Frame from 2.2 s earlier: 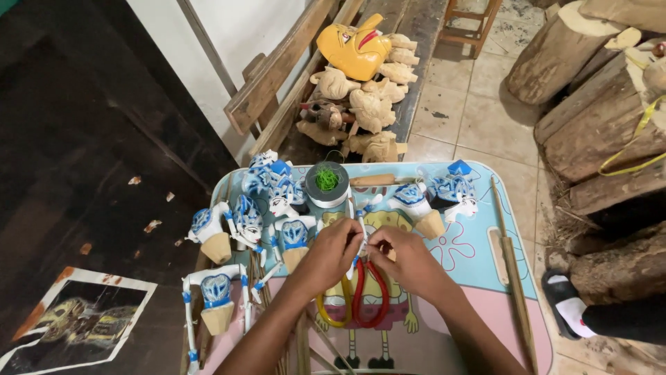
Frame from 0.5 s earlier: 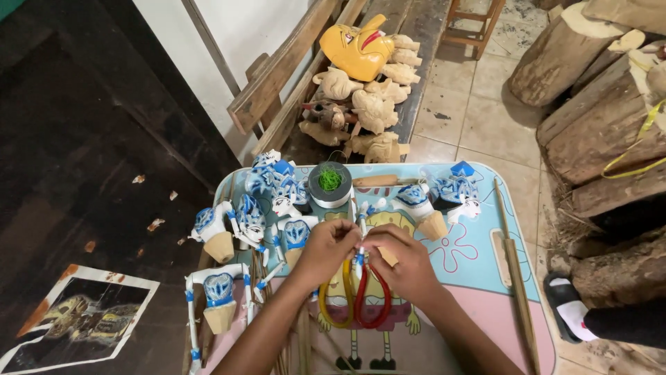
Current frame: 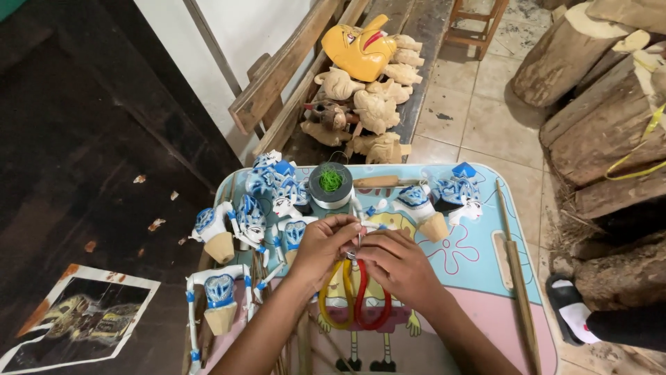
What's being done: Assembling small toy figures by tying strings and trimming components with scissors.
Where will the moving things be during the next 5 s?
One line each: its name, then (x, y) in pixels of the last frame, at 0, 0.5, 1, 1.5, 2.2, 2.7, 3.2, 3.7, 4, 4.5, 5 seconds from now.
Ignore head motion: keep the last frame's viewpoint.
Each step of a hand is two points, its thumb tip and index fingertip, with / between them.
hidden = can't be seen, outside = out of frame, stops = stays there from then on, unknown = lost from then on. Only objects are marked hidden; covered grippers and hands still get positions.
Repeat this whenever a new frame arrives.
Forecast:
white and blue jointed puppet arm: (361, 237) (365, 229) (365, 231) (367, 250) (372, 250) (369, 254) (365, 249) (372, 246) (371, 249) (366, 249) (373, 249)
left hand: (361, 224)/(362, 220) (364, 233)/(361, 228) (367, 249)/(362, 231) (371, 244)/(377, 224) (369, 243)/(370, 230) (368, 245)/(370, 234) (364, 234)/(360, 229) (367, 243)/(365, 244) (367, 243)/(368, 233) (365, 245)/(368, 242) (367, 243)/(368, 241)
right hand: (366, 250)/(354, 255) (370, 251)/(367, 252) (369, 242)/(361, 241) (368, 245)/(357, 240) (375, 236)/(367, 230) (372, 239)/(365, 235) (371, 242)/(364, 231) (376, 241)/(375, 229) (374, 239)/(367, 235) (370, 242)/(363, 238) (373, 239)/(376, 233)

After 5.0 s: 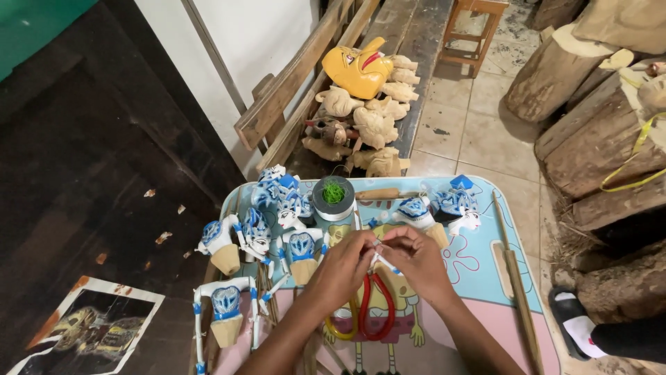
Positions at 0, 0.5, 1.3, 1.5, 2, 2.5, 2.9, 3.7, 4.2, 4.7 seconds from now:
left hand: (372, 253)/(374, 251) (368, 250)/(364, 244) (372, 245)/(369, 243) (374, 249)/(371, 245) (375, 255)/(375, 249) (369, 247)/(368, 243) (371, 246)/(365, 243) (369, 245)/(366, 240) (370, 245)/(360, 240) (369, 245)/(359, 238)

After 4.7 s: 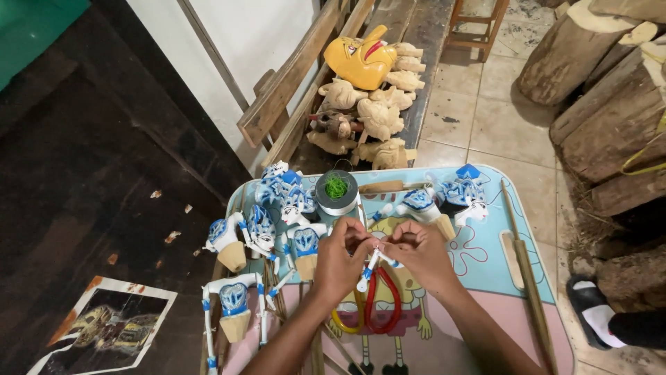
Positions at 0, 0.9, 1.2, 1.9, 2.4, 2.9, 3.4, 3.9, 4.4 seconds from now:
left hand: (372, 239)/(361, 232) (373, 238)/(364, 232) (374, 238)/(366, 233) (373, 242)/(380, 235) (380, 245)/(382, 239) (371, 241)/(375, 238) (372, 242)/(375, 238) (375, 241)/(374, 241) (367, 236)/(368, 239)
right hand: (380, 247)/(390, 241) (378, 250)/(387, 242) (378, 246)/(389, 242) (382, 242)/(400, 239) (383, 241)/(401, 240) (379, 241)/(400, 242) (382, 243)/(401, 241) (382, 248)/(378, 233) (379, 249)/(373, 235)

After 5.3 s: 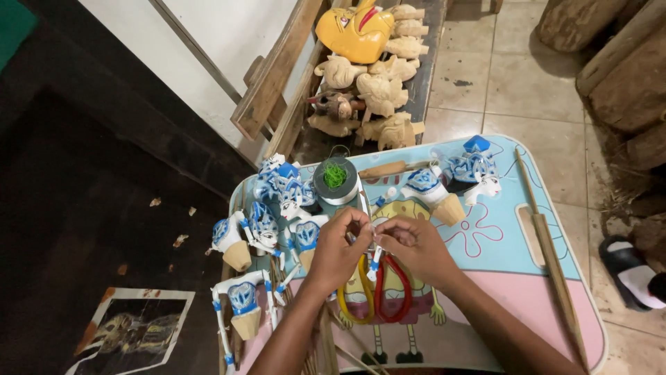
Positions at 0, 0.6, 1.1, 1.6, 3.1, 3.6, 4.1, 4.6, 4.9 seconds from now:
white and blue jointed puppet arm: (377, 253) (376, 254) (375, 250) (374, 248) (365, 260) (374, 234) (370, 234) (381, 235) (382, 232)
left hand: (368, 226)/(367, 230) (362, 223)/(363, 227) (359, 219)/(362, 223) (357, 220)/(362, 224) (379, 239)/(381, 234) (381, 239)/(383, 225) (380, 236)/(380, 230) (381, 235)/(379, 232) (379, 235)/(381, 225)
right hand: (378, 239)/(372, 235) (376, 242)/(375, 248) (380, 237)/(373, 235) (381, 235)/(372, 236) (383, 231)/(380, 230) (388, 225)/(385, 224) (384, 229)/(380, 225) (385, 228)/(382, 225) (384, 227)/(386, 225)

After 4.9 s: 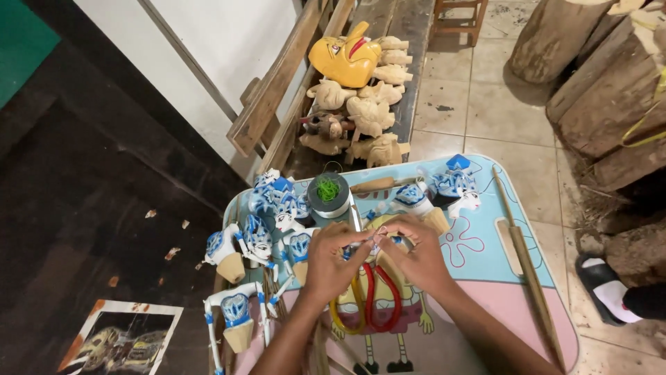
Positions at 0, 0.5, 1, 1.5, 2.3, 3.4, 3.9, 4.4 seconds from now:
scissors with red and yellow handles: (362, 275) (362, 275) (362, 275) (362, 275) (362, 275) (377, 255) (378, 257) (360, 262)
white and blue jointed puppet arm: (373, 242) (371, 248) (368, 245) (363, 240) (348, 238) (330, 213) (322, 214) (328, 212)
left hand: (370, 245)/(372, 235) (369, 246)/(370, 243) (366, 248)/(374, 237) (370, 243)/(369, 238) (342, 235)/(343, 238) (317, 214)/(321, 217) stops
right hand: (375, 237)/(376, 235) (374, 234)/(375, 237) (375, 236)/(375, 237) (376, 233)/(375, 234) (371, 244)/(375, 243) (367, 237)/(364, 232) (378, 239)/(374, 240) (385, 279)/(347, 240)

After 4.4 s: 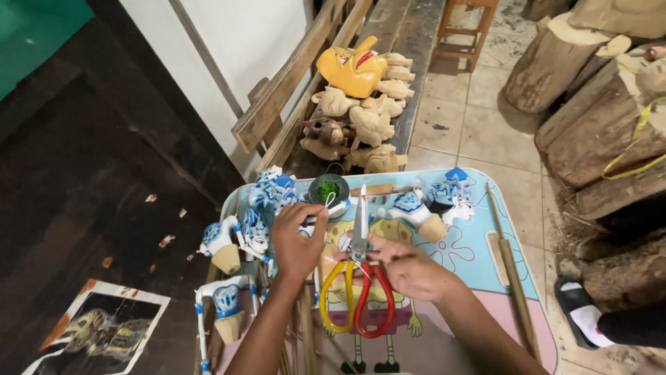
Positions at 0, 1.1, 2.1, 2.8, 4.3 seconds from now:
scissors with red and yellow handles: (358, 261) (375, 261) (381, 269) (378, 267) (385, 274)
white and blue jointed puppet arm: (332, 210) (309, 216) (313, 222) (311, 225) (317, 226)
left hand: (323, 211)/(327, 214) (317, 212)/(318, 206) (326, 223)/(327, 217) (323, 224)/(316, 218) (327, 241)/(331, 215)
right hand: (383, 278)/(347, 239) (363, 263)/(357, 263) (364, 279)/(358, 240) (364, 275)/(356, 245) (366, 287)/(356, 252)

